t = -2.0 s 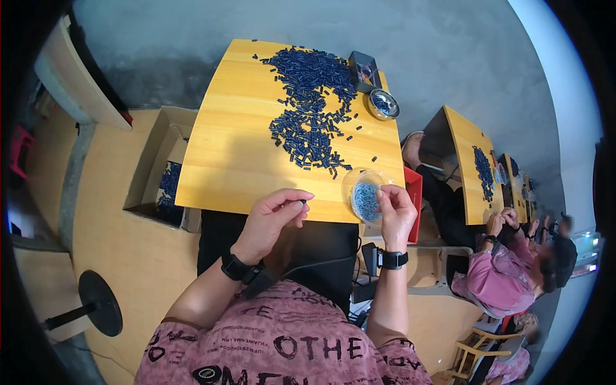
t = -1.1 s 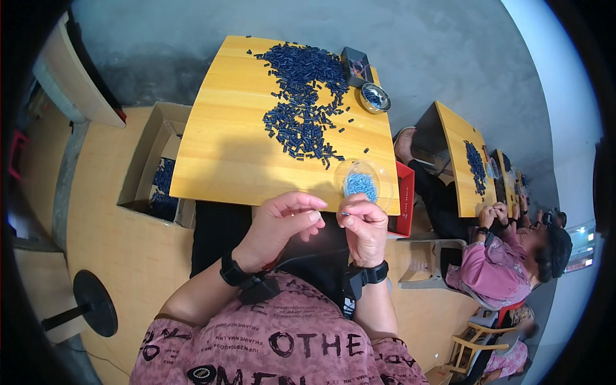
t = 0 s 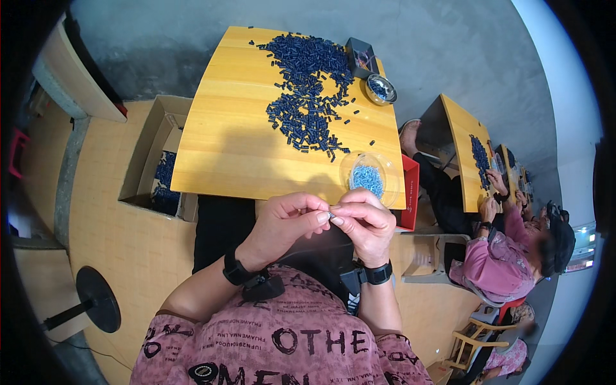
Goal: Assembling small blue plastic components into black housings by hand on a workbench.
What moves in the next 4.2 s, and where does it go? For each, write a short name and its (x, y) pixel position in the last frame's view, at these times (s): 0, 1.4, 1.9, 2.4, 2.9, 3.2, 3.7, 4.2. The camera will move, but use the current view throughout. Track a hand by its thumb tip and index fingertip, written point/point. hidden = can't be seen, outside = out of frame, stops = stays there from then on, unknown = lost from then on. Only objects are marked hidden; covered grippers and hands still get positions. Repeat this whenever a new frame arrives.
small blue plastic component: (332, 216) (328, 208) (349, 202) (347, 199) hidden hidden hidden (332, 206)
left hand: (324, 214)/(329, 214) (320, 211)/(323, 206) (341, 207)/(345, 202) (342, 202)/(345, 199) (335, 198)/(340, 202) (333, 203)/(338, 206) (320, 195)/(332, 191) (312, 192)/(318, 187)
right hand: (333, 220)/(335, 209) (329, 213)/(332, 208) (350, 207)/(353, 202) (349, 203)/(352, 199) (376, 188)/(382, 187) (342, 211)/(343, 199) (348, 211)/(354, 205) (335, 211)/(337, 206)

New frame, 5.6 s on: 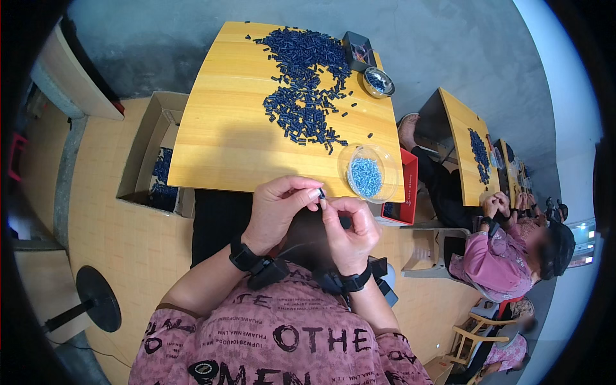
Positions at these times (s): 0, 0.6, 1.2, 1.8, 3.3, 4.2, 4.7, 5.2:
dark plastic housing: (321, 193) (312, 194) (311, 197) (309, 198) (283, 168) (315, 200) (319, 211) (316, 206)
small blue plastic component: hidden hidden hidden hidden (304, 184) (322, 211) (324, 219) hidden
left hand: (314, 193)/(318, 186) (306, 192)/(310, 185) (303, 194)/(309, 187) (302, 197)/(307, 190) (275, 170)/(280, 160) (305, 199)/(313, 187) (311, 210)/(315, 202) (310, 203)/(317, 198)
right hand: (328, 204)/(335, 205) (320, 201)/(326, 196) (319, 207)/(320, 198) (315, 205)/(317, 202) (308, 188)/(311, 184) (321, 221)/(331, 221) (322, 227)/(332, 229) (316, 215)/(326, 212)

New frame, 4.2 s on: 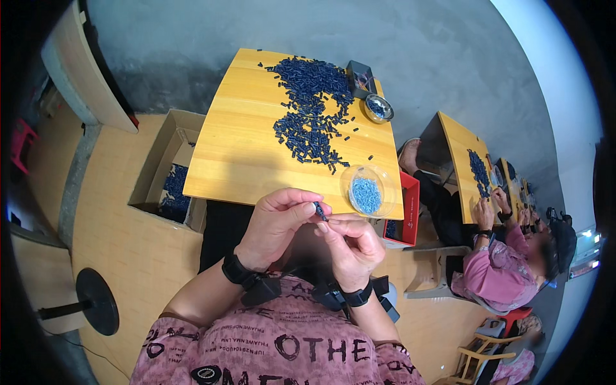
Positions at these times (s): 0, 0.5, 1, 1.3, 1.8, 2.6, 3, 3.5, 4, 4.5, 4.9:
dark plastic housing: (318, 208) (321, 218) (319, 216) (303, 190) (295, 186) (298, 187) stops
left hand: (309, 207)/(316, 197) (314, 217)/(318, 210) (314, 213)/(320, 209) (297, 190)/(302, 187) (290, 185)/(292, 172) (293, 182)/(294, 171) (294, 181)/(291, 173) (294, 184)/(295, 179) (293, 185)/(296, 179) (295, 184)/(297, 180) (297, 190)/(299, 183)
right hand: (323, 227)/(332, 227) (324, 233)/(333, 233) (319, 225)/(328, 222) (304, 194)/(313, 188) (294, 189)/(301, 184) (302, 185)/(301, 181) (303, 197)/(306, 193) stops

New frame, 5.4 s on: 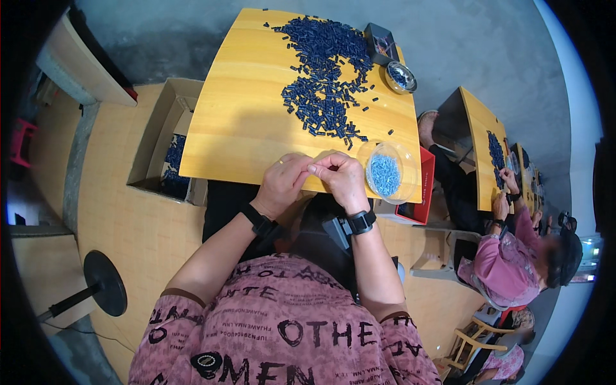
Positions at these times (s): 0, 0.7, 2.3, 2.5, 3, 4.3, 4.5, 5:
dark plastic housing: hidden hidden (319, 179) (317, 180) (315, 180) (341, 181) (332, 179) (337, 183)
left hand: (309, 172)/(311, 162) (309, 175)/(314, 170) (313, 181)/(318, 174) (317, 185)/(320, 180) (308, 178)/(311, 172) (337, 189)/(343, 175) (329, 184)/(338, 173) (329, 182)/(338, 175)
right hand: (311, 169)/(315, 169) (312, 176)/(320, 174) (325, 183)/(329, 175) (327, 192)/(330, 182) (390, 168)/(391, 165) (382, 172)/(383, 169) (386, 170)/(389, 167) (386, 179)/(383, 171)

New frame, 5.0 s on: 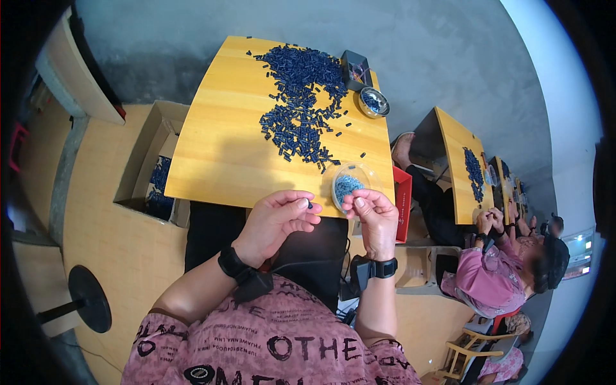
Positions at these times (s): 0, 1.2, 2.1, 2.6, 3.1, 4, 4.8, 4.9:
dark plastic housing: (310, 204) (307, 209) (309, 216) (304, 214) (303, 213) (288, 201) (259, 183) (259, 183)
small blue plastic component: (353, 196) (314, 218) (313, 219) hidden hidden hidden hidden hidden
left hand: (302, 202)/(311, 196) (296, 206)/(306, 199) (301, 212)/(308, 208) (298, 212)/(306, 206) (296, 211)/(303, 203) (281, 202)/(289, 194) (253, 181)/(256, 175) (252, 181)/(255, 175)
right hand: (357, 199)/(355, 192) (317, 222)/(320, 212) (313, 223)/(318, 216) (311, 223)/(313, 214) (307, 219)/(308, 212) (292, 210)/(292, 201) (287, 162)/(287, 156) (284, 160)/(285, 153)

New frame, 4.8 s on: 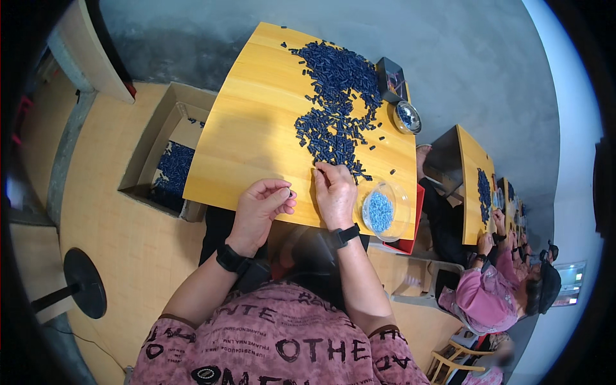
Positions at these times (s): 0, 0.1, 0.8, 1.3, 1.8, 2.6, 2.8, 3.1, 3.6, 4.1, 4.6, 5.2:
dark plastic housing: (291, 193) (290, 193) (289, 192) (285, 190) (285, 189) (345, 241) (349, 248) (353, 255) (355, 267) (348, 260) (351, 273) (353, 270)
small blue plastic component: hidden hidden hidden hidden hidden (347, 252) (350, 259) (355, 264) (356, 274) (349, 268) hidden hidden
left hand: (284, 191)/(287, 184) (284, 191)/(287, 184) (283, 190)/(287, 184) (279, 189)/(284, 183) (276, 187)/(283, 181) (333, 239)/(341, 232) (339, 246)/(346, 239) (343, 253)/(351, 245) (349, 268)/(352, 262) (340, 258)/(344, 252) (345, 270)/(347, 264) (345, 266)/(352, 261)
right hand: (319, 172)/(320, 166) (317, 170)/(318, 162) (302, 174)/(306, 165) (288, 182)/(282, 162) (301, 187)/(296, 178) (350, 260)/(369, 264) (353, 265)/(371, 270) (358, 272)/(378, 272) (357, 278)/(379, 280) (342, 272)/(364, 273) (338, 281)/(361, 269) (338, 279)/(364, 263)

